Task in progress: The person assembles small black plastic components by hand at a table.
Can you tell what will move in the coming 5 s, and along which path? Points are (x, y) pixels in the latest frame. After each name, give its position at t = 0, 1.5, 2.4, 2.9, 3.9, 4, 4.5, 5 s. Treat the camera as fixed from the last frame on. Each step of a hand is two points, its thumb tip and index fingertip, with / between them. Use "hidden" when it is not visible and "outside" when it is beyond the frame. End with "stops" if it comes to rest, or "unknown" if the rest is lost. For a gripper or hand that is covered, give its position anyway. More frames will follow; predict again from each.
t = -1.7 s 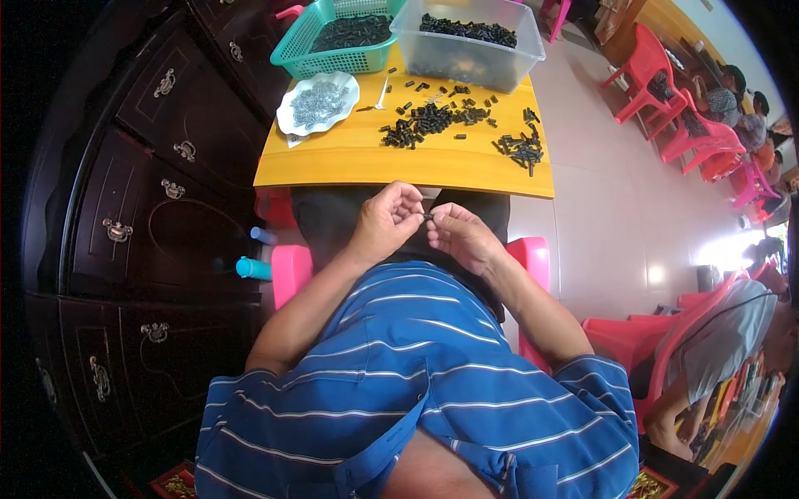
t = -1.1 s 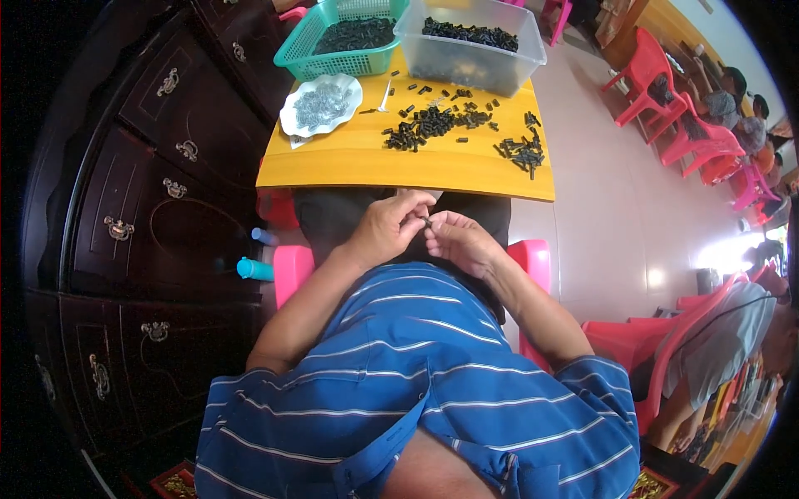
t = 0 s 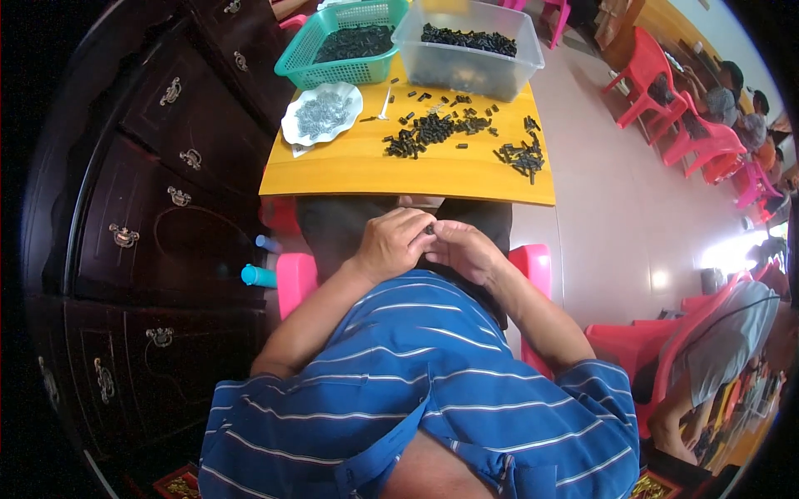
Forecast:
thin black plastic pin: hidden hidden (453, 205) (444, 215) (440, 211) (440, 211) (438, 222) (426, 230)
tiny metal spring: hidden hidden hidden hidden (431, 209) (436, 210) (435, 221) (418, 234)
left hand: (429, 237)/(430, 221) (441, 159)/(444, 145) (438, 180)/(443, 172) (385, 122)/(384, 118) (424, 210)/(423, 208) (428, 212)/(429, 209) (433, 219)/(435, 216) (390, 167)/(389, 153)
right hand: (438, 224)/(429, 227) (432, 232)/(423, 233) (460, 207)/(456, 208) (450, 214)/(446, 215) (450, 209)/(447, 211) (450, 210)/(447, 212) (443, 220)/(440, 222) (440, 223)/(434, 221)

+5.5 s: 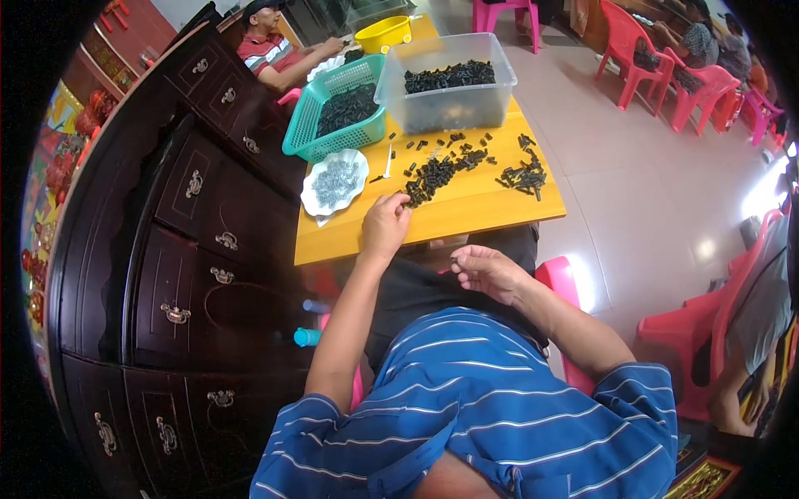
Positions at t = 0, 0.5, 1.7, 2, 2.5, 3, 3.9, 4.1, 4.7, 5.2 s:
small black plastic sleeve: hidden hidden (399, 191) (400, 193) (396, 221) (444, 259) stops
left hand: (407, 211)/(406, 199) (408, 206)/(407, 200) (394, 197)/(393, 190) (395, 198)/(394, 193) (392, 220)/(393, 219) (441, 260)/(442, 255) (445, 270)/(449, 257) (445, 269)/(448, 249) (453, 272)/(449, 253) (453, 270)/(447, 258)

